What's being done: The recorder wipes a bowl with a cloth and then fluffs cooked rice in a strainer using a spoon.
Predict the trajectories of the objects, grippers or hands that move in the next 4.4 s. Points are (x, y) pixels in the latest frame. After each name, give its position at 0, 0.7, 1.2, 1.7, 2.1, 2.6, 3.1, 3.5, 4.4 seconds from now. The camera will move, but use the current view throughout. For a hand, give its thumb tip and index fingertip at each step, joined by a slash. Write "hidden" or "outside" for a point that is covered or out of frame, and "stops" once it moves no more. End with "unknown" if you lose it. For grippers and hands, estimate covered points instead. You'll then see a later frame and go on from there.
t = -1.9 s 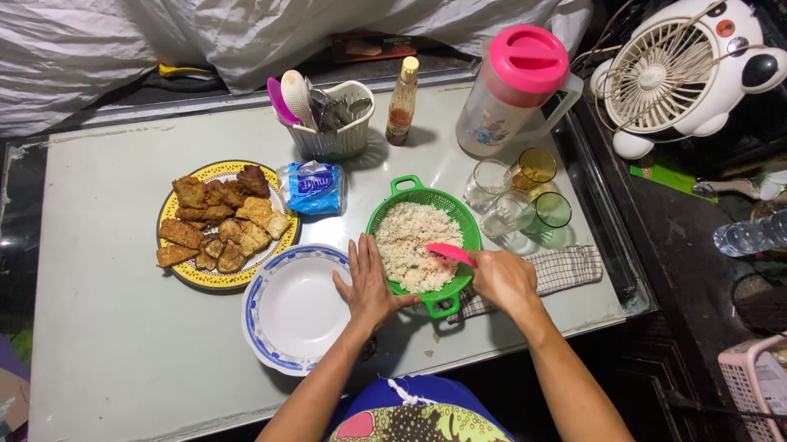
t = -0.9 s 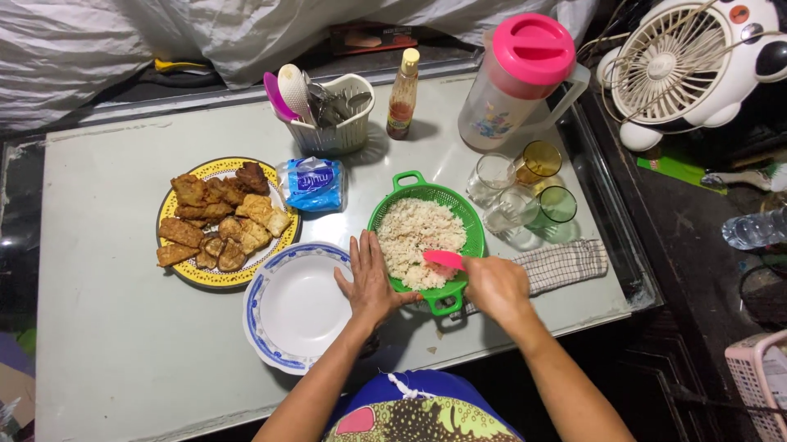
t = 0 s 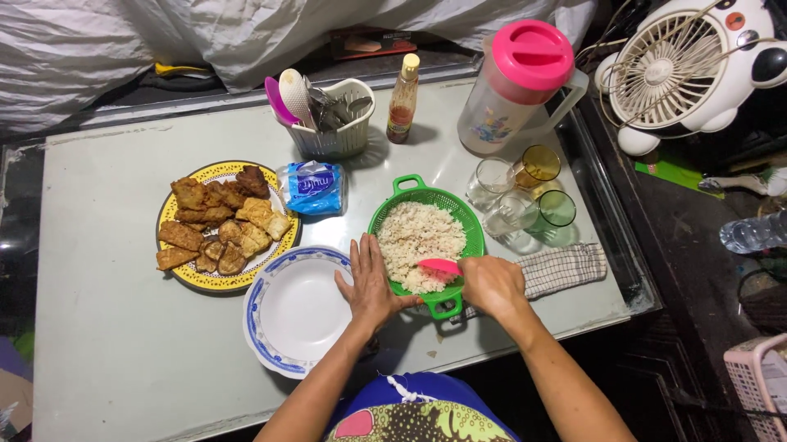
pink rice spoon: (443, 266) (446, 262) (438, 271) (434, 261) (433, 255) (433, 249) (447, 269) (448, 271) (436, 265)
right hand: (473, 281)/(463, 276) (473, 276)/(464, 279) (467, 283)/(454, 281) (466, 274)/(447, 269) (462, 266)/(447, 269) (467, 266)/(460, 265) (476, 277)/(467, 281) (477, 277)/(467, 280) (463, 275)/(456, 269)

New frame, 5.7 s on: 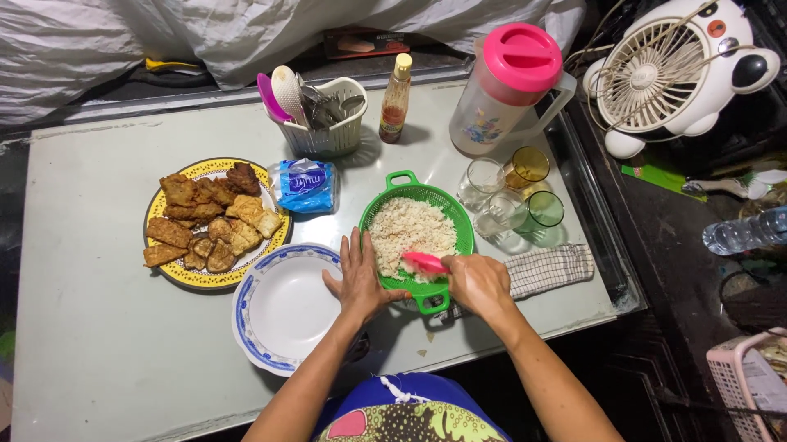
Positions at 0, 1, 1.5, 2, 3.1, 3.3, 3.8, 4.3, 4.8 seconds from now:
pink rice spoon: (429, 263) (422, 265) (425, 257) (405, 257) (420, 248) (411, 268) (398, 247) (415, 257) (420, 250)
right hand: (450, 273)/(443, 274) (446, 273)/(440, 276) (453, 263)/(446, 270) (433, 264)/(422, 272) (447, 262)/(437, 256) (437, 278)/(429, 274) (422, 263)/(415, 253) (438, 270)/(430, 269) (451, 266)/(443, 260)

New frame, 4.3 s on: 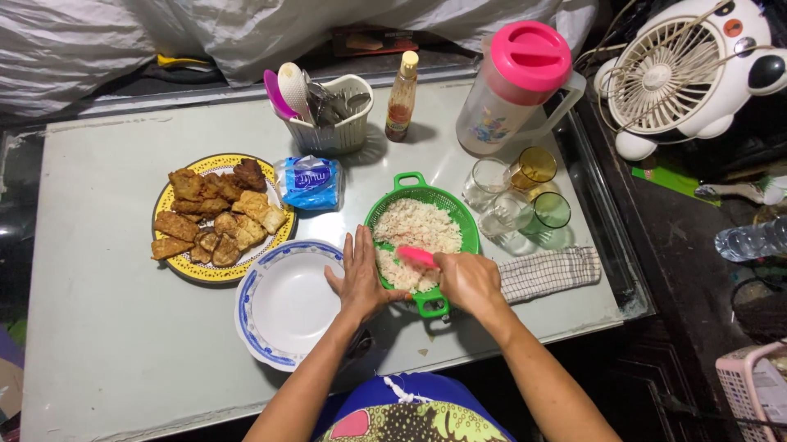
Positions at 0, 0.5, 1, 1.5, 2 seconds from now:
pink rice spoon: (419, 257) (425, 250) (431, 253) (429, 245) (438, 227)
right hand: (442, 270)/(434, 269) (455, 266)/(447, 260) (453, 260)/(445, 255) (452, 245)/(446, 246) (461, 232)/(460, 229)

